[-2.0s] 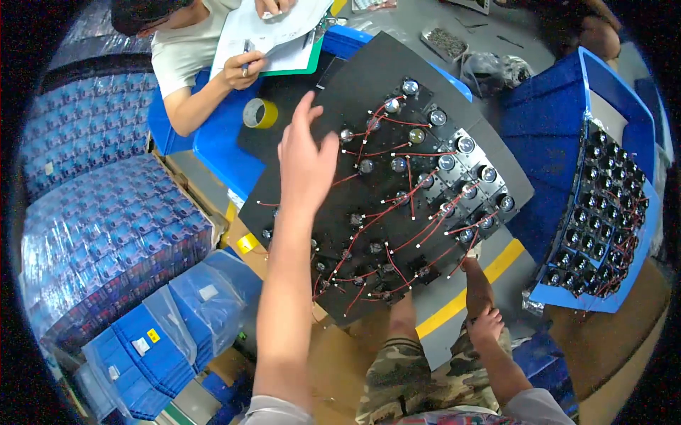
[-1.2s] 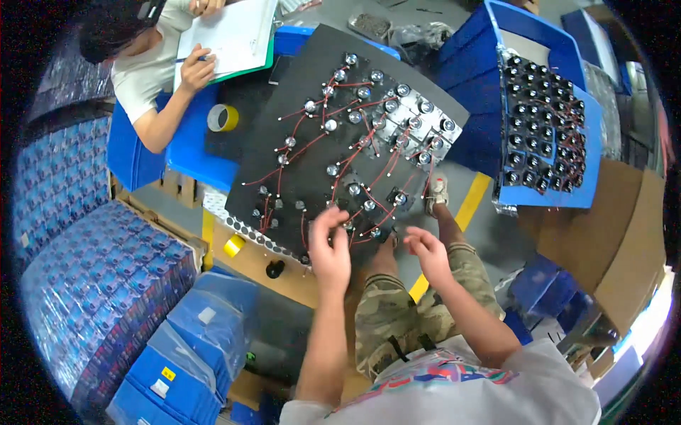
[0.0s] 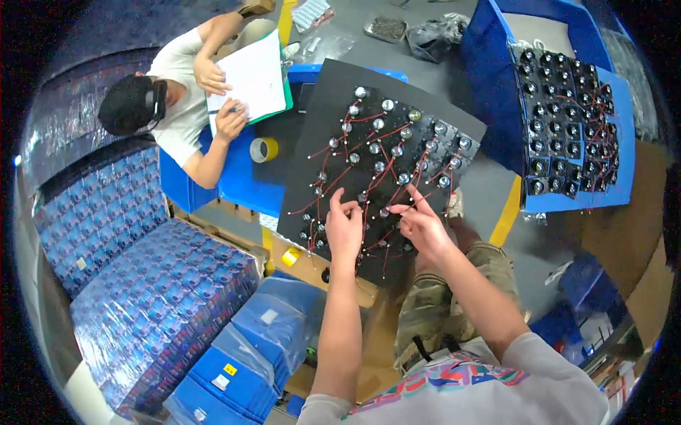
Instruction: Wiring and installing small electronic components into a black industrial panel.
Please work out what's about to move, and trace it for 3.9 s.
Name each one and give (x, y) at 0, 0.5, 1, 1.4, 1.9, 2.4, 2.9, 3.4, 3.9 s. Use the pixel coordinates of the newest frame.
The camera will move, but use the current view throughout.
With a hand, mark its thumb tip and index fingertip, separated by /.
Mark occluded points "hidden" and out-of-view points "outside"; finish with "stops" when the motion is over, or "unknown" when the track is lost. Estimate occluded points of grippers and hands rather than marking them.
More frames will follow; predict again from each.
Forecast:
black lens module with red wire: (363, 198) (364, 195) (358, 194) (354, 196) (319, 203) (330, 205) (381, 242) (424, 229) (454, 219)
left hand: (356, 207)/(342, 189) (367, 205)/(357, 175) (358, 203)/(352, 174) (357, 204)/(350, 176) (323, 209)/(306, 180) (327, 211)/(321, 177) (376, 249)/(379, 207) (427, 244)/(445, 219) (359, 224)/(358, 212)
right hand: (408, 215)/(409, 187) (434, 227)/(435, 208) (430, 220)/(435, 198) (460, 201)/(459, 195) (446, 206)/(441, 193) (445, 210)/(442, 192) (383, 270)/(378, 261) (431, 255)/(430, 248) (448, 234)/(446, 234)

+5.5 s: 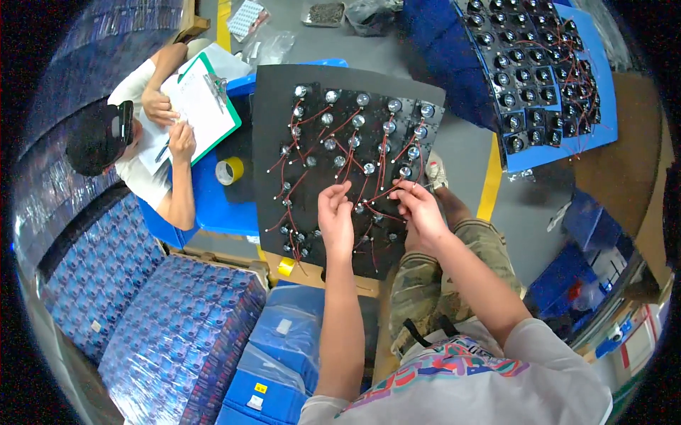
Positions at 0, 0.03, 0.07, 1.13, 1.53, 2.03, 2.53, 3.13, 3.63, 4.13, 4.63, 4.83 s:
black lens module with red wire: (360, 208) (360, 208) (360, 208) (355, 203) (329, 207) (319, 189) (327, 189) (351, 191) stops
black lens module with red wire: (286, 186) (286, 186) (286, 186) (286, 186) (286, 186) (286, 186) (286, 186) hidden hidden (293, 198) (298, 198) (303, 200)
left hand: (348, 201)/(342, 186) (347, 205)/(341, 190) (346, 209)/(340, 195) (353, 225)/(343, 217) (343, 226)/(331, 219) (332, 200)/(311, 190) (337, 208)/(316, 194) (308, 198)/(272, 189) (305, 179)/(271, 167) (302, 188)/(260, 174) (311, 207)/(270, 186) (315, 208)/(276, 188)
right hand: (399, 192)/(394, 183) (399, 193)/(394, 184) (400, 193)/(394, 184) (399, 217)/(405, 209) (372, 217)/(375, 210) (365, 193)/(365, 185) (370, 202)/(369, 196) (397, 211)/(394, 206) (395, 206)/(392, 207) (385, 192)/(381, 192) (399, 208)/(396, 207) (398, 207)/(395, 207)

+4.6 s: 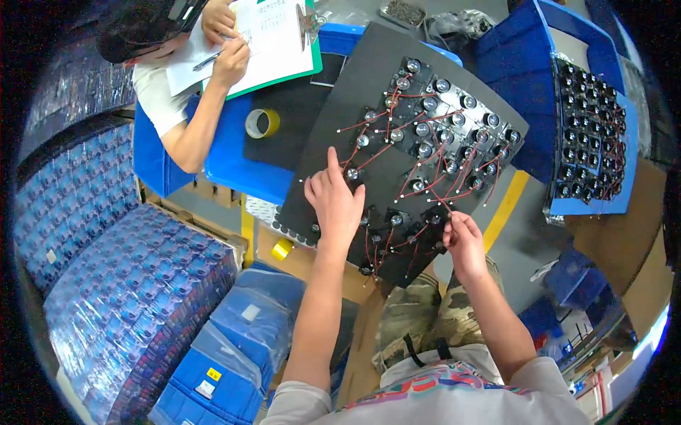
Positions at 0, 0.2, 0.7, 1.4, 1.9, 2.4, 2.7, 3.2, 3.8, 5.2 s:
black lens module with red wire: (352, 174) (358, 178) (360, 177) (370, 164) (390, 156) stops
black lens module with red wire: (434, 219) (434, 219) (434, 219) (434, 219) (434, 219) (434, 219) (434, 218) (437, 192) stops
black lens module with red wire: (439, 245) (439, 245) (439, 245) (439, 245) (439, 245) (439, 245) (439, 245) (439, 245) (434, 242) (467, 201)
left hand: (360, 189)/(329, 150) (365, 192)/(336, 154) (369, 220)/(346, 198) (393, 196)/(381, 174) (402, 191)/(391, 166) (416, 238)/(408, 218) (419, 233)/(411, 211) (421, 216)/(412, 193) (416, 266)/(415, 248) (415, 252)/(400, 238)
right hand: (455, 216)/(450, 215) (454, 215)/(449, 215) (454, 212)/(448, 210) (456, 200)/(449, 199) (457, 202)/(449, 199) (455, 231)/(452, 221) (437, 237)/(437, 221) (444, 216)/(440, 195) (441, 243)/(442, 243) (432, 237)/(433, 230)

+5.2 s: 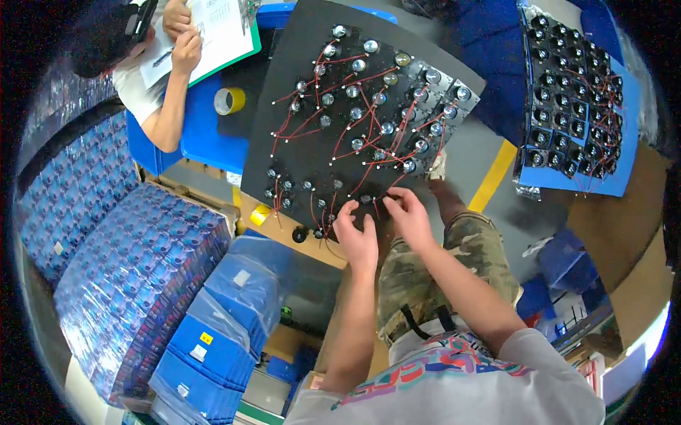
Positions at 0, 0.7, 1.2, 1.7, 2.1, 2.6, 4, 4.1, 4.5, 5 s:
black lens module with red wire: (366, 199) (372, 190) (375, 187) (389, 188) (397, 184) (397, 184) (397, 195) (399, 195) (399, 195) (392, 198)
black lens module with red wire: (337, 184) (337, 184) (337, 184) (337, 184) (337, 184) (341, 184) (371, 205) (373, 204) (373, 197) (362, 183)
left hand: (368, 217)/(352, 203) (383, 211)/(360, 197) (390, 208)/(366, 193) (392, 207)/(365, 191) (378, 209)/(349, 195) (350, 191)/(324, 169) (377, 213)/(358, 200) (376, 215)/(358, 204) (370, 206)/(363, 200) (354, 189)/(353, 182)
right hand: (385, 202)/(390, 195) (398, 185)/(394, 192) (404, 185)/(398, 188) (414, 187)/(407, 182) (425, 224)/(419, 218) (429, 223)/(422, 218) (413, 213)/(414, 206) (410, 210)/(412, 206) (408, 212)/(410, 209) (402, 210)/(394, 209)

